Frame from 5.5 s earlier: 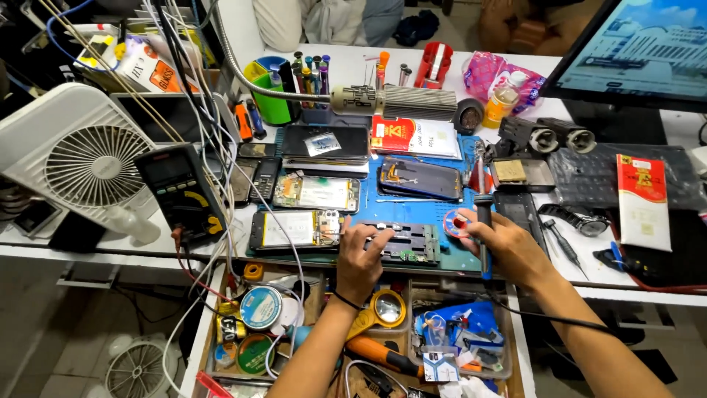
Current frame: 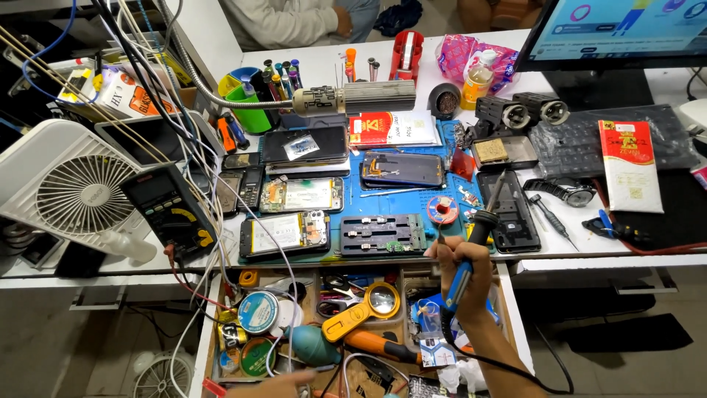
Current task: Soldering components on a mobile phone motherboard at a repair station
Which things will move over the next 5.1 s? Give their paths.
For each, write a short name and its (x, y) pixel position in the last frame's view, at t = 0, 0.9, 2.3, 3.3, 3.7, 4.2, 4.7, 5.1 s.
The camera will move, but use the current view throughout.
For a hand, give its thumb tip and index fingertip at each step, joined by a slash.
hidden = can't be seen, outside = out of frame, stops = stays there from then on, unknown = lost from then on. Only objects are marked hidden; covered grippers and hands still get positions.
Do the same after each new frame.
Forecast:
blue-handled soldering iron: (473, 249) (433, 267) (477, 270) (488, 262) (489, 261) (499, 260) (482, 270) (458, 249)
curved metal tweezers: (441, 241) (402, 273) (354, 258) (347, 262) (347, 260) (352, 264) (364, 268) (359, 265)
left hand: (328, 393)/(327, 361) (401, 297)/(410, 298) (357, 274)/(360, 252) (352, 271)/(355, 260) (351, 271)/(356, 260) (353, 275)/(354, 260) (365, 273)/(368, 267) (355, 271)/(362, 256)
right hand: (440, 249)/(453, 259) (402, 278)/(410, 276) (485, 282)/(465, 250) (503, 263)/(486, 246) (503, 263)/(488, 246) (491, 253)/(500, 247) (469, 268)/(466, 250) (439, 243)/(437, 239)

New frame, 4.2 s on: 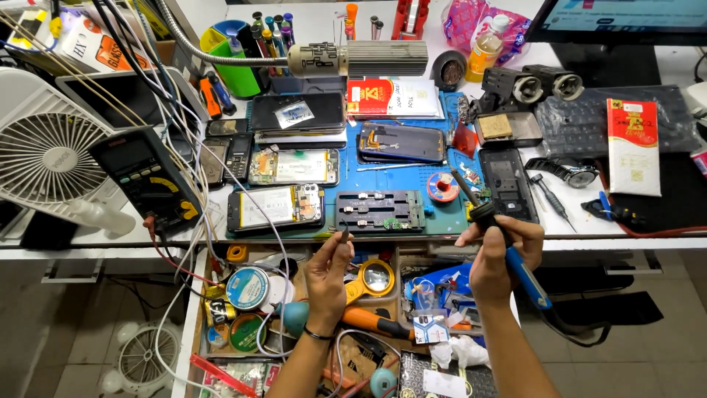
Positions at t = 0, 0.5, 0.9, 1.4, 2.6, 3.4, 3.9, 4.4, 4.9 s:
blue-handled soldering iron: (498, 238) (480, 247) (455, 225) (438, 223) (460, 191) (436, 222) (471, 233) (500, 250) (498, 249)
curved metal tweezers: (344, 238) (356, 242) (352, 239) (359, 240) (362, 240) (361, 242) (343, 241) (353, 229) (368, 196)
left hand: (345, 250)/(346, 234) (358, 248)/(361, 242) (348, 246)/(355, 230) (356, 245)/(357, 236) (359, 247)/(360, 237) (360, 247)/(360, 237) (348, 245)/(349, 237) (353, 242)/(356, 225) (373, 198)/(381, 190)
right hand: (491, 230)/(500, 224) (467, 245)/(464, 226) (436, 218)/(434, 215) (421, 220)/(420, 221) (441, 196)/(449, 189) (418, 223)/(422, 222) (458, 236)/(456, 208) (497, 250)/(514, 219) (494, 237)/(490, 231)

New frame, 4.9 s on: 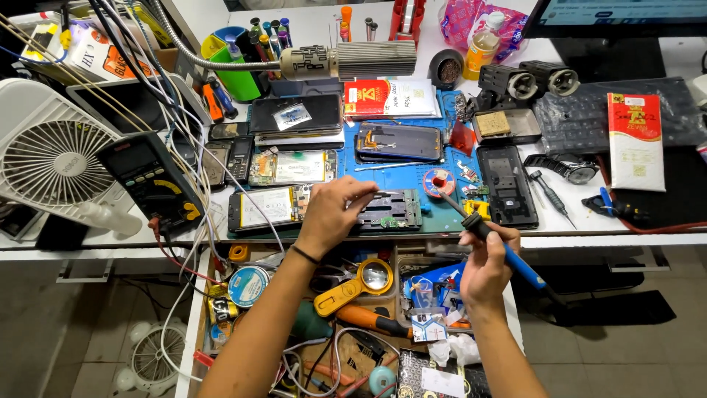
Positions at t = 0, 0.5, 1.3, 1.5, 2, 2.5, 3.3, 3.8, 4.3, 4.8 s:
blue-handled soldering iron: (497, 245) (489, 250) (485, 248) (480, 247) (475, 247) (485, 248) (469, 269) (505, 265) stops
curved metal tweezers: (367, 195) (375, 184) (375, 185) (375, 184) (381, 187) (375, 184) (445, 258) (481, 251) stops
left hand: (372, 197)/(379, 189) (385, 187)/(392, 184) (385, 190)/(390, 184) (385, 190)/(390, 185) (385, 186)/(393, 189) (387, 183)/(393, 184) (445, 272)/(423, 271) (397, 287)/(396, 266) (174, 145)/(103, 117) (176, 130)/(96, 99)
right hand: (493, 233)/(490, 228) (481, 234)/(481, 238) (474, 233)/(475, 236) (469, 232)/(470, 235) (466, 232)/(468, 239) (478, 234)/(477, 238) (454, 260)/(444, 254) (504, 247)/(493, 245) stops

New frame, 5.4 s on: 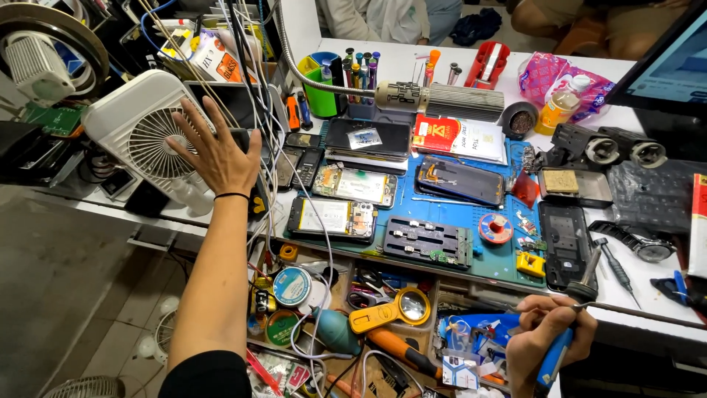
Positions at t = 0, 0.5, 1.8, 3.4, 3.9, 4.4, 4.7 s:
blue-handled soldering iron: (567, 323) (570, 323) (573, 328) (581, 329) (586, 328) (560, 324) (514, 326)
curved metal tweezers: (544, 310) (548, 309) (555, 309) (562, 310) (564, 312) (542, 309) (494, 308)
left hand: (257, 128)/(205, 98) (254, 126)/(207, 98) (392, 316)/(401, 305) (257, 168)/(219, 141) unknown
right hand: (570, 307)/(557, 301) (573, 309)/(559, 305) (573, 312)/(561, 305) (582, 314)/(568, 306) (587, 316)/(574, 307) (561, 310)/(547, 307) (506, 313)/(494, 308)

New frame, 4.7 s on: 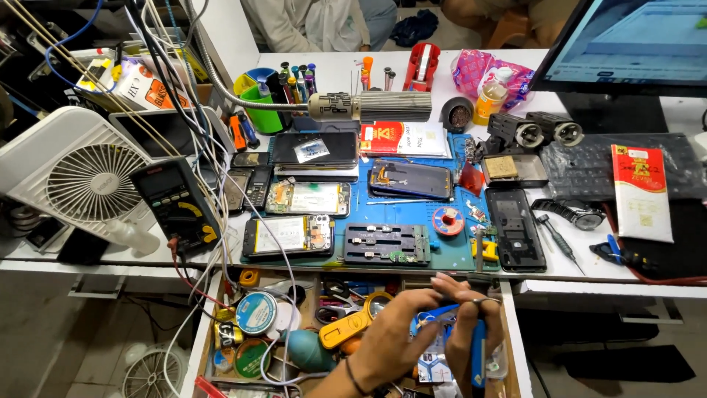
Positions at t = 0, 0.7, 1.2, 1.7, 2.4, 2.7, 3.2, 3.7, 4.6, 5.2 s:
blue-handled soldering iron: (479, 315) (508, 295) (498, 289) stops
curved metal tweezers: (460, 301) (369, 246) (369, 255) (373, 257) (373, 256) (370, 251) (356, 238) (312, 235) (378, 234) (378, 235)
left hand: (433, 322)/(433, 303) (360, 259)/(370, 246) (374, 258)/(383, 249) (375, 260)/(384, 253) (375, 254)/(383, 249) (372, 253)/(388, 245) (357, 242)/(372, 237) (330, 251)/(342, 245) (395, 247)/(397, 241) (394, 246)/(397, 242)
right hand: (470, 304)/(459, 301) (507, 280)/(508, 262) (481, 271)/(488, 272) stops

